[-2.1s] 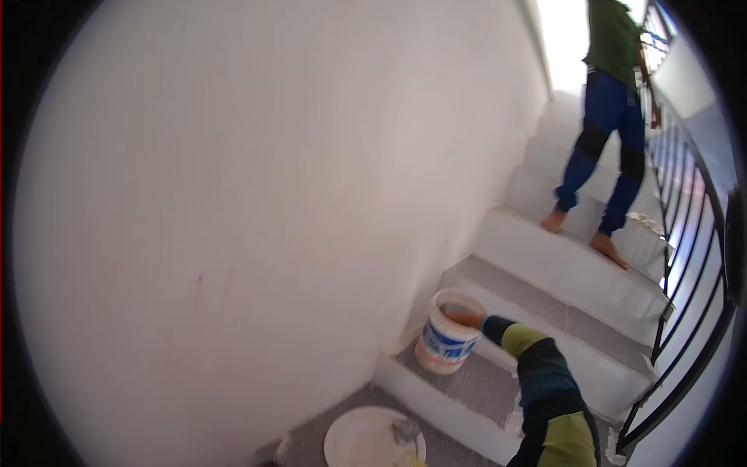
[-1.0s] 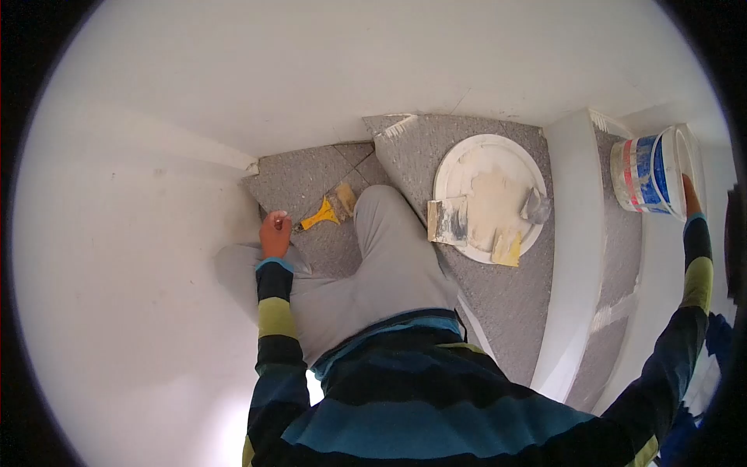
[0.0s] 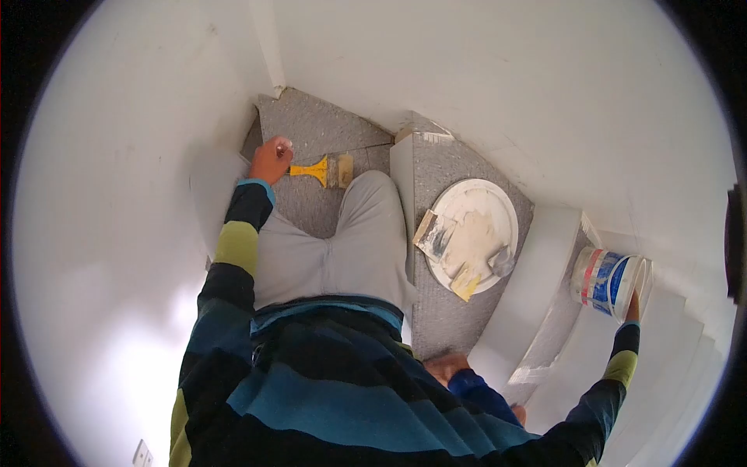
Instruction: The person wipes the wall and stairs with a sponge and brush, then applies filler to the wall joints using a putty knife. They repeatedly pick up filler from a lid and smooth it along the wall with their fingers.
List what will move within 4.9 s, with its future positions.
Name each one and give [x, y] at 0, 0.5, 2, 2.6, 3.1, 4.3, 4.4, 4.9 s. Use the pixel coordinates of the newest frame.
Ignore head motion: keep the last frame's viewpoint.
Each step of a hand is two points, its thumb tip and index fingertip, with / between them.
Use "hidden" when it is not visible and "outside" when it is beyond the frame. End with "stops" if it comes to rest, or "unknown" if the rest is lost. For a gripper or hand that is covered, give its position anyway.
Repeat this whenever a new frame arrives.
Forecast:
yellow sponge: hidden hidden [418, 128] [427, 131] [451, 143] [464, 143] [459, 154] [451, 154]
left hand: [290, 148]/[289, 143] [289, 147]/[287, 140] [364, 137]/[365, 129] [364, 140]/[366, 132] [361, 137]/[363, 129] [360, 136]/[364, 127] [363, 138]/[367, 129] [365, 140]/[369, 131]
right hand: [624, 283]/[623, 281] [626, 282]/[626, 279] [425, 145]/[415, 124] [434, 147]/[417, 130] [454, 160]/[449, 132] [460, 154]/[464, 133] [468, 151]/[476, 140] [458, 136]/[478, 144]

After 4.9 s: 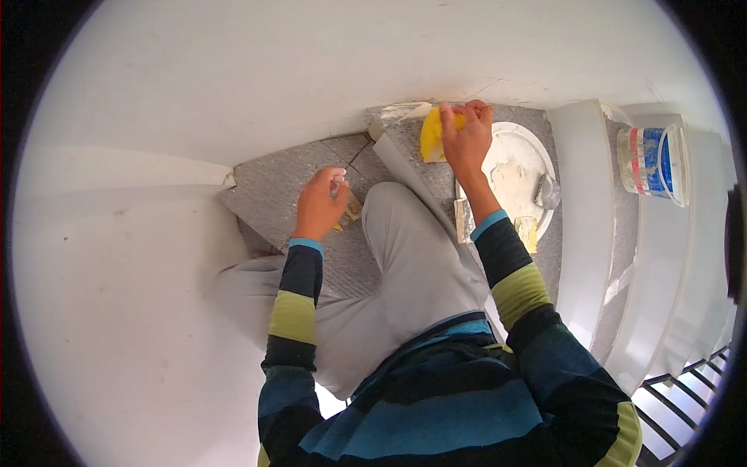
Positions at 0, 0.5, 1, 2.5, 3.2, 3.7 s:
yellow sponge: [439, 134] [459, 122] [445, 111] [445, 115] [434, 110] [411, 129]
left hand: [344, 182]/[340, 169] [356, 152]/[350, 144] [379, 122]/[362, 113] [380, 132]/[391, 109] [313, 189]/[319, 154] [279, 216]/[275, 194]
right hand: [433, 110]/[458, 101] [445, 129]/[467, 109] [429, 121]/[455, 104] [436, 123]/[457, 103] [423, 120]/[438, 101] [413, 130]/[419, 109]

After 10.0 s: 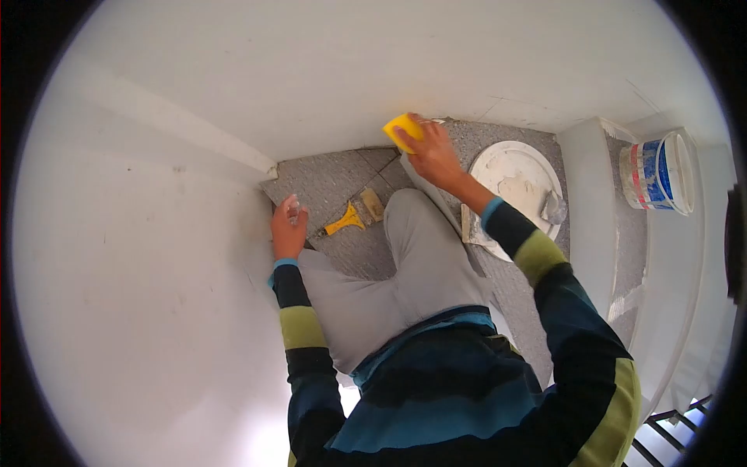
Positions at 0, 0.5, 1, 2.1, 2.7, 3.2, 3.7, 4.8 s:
yellow sponge: [403, 131] [457, 125] [449, 127] [408, 134] [408, 131] [436, 133] [455, 130] [524, 125]
left hand: [303, 206]/[294, 192] [300, 208]/[290, 194] [301, 209]/[291, 195] [359, 199]/[357, 181] [357, 202]/[354, 184] [355, 203]/[352, 186] [348, 204]/[343, 186] [349, 193]/[343, 187]
right hand: [415, 146]/[401, 123] [456, 138]/[452, 118] [455, 136]/[445, 119] [428, 151]/[404, 138] [430, 145]/[408, 131] [450, 150]/[435, 123] [466, 146]/[445, 127] [526, 135]/[523, 107]

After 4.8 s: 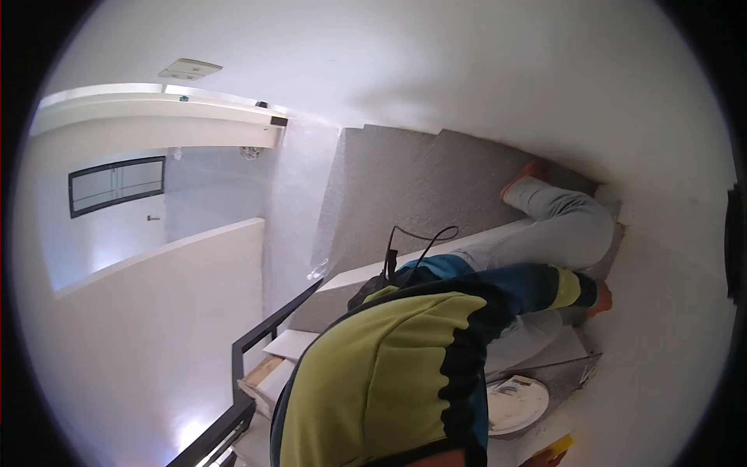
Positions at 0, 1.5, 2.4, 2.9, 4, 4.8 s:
yellow sponge: [558, 447] hidden outside outside hidden hidden
right hand: [555, 448]/[565, 449] outside outside outside outside outside

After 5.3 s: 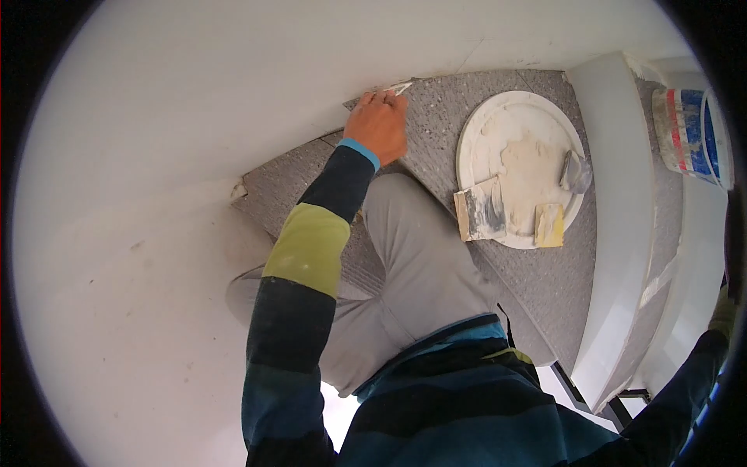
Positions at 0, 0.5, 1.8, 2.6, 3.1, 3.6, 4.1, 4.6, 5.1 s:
yellow sponge: hidden hidden [702, 124] [378, 108] [369, 114] [355, 116] [364, 119] [443, 92] [435, 94]
left hand: [392, 121]/[394, 96] [379, 122]/[388, 96] [311, 186]/[308, 172] [353, 105]/[355, 113] [335, 113]/[334, 124] [339, 147]/[333, 136] [305, 213]/[299, 200] [295, 215]/[289, 200] [286, 216]/[280, 202]

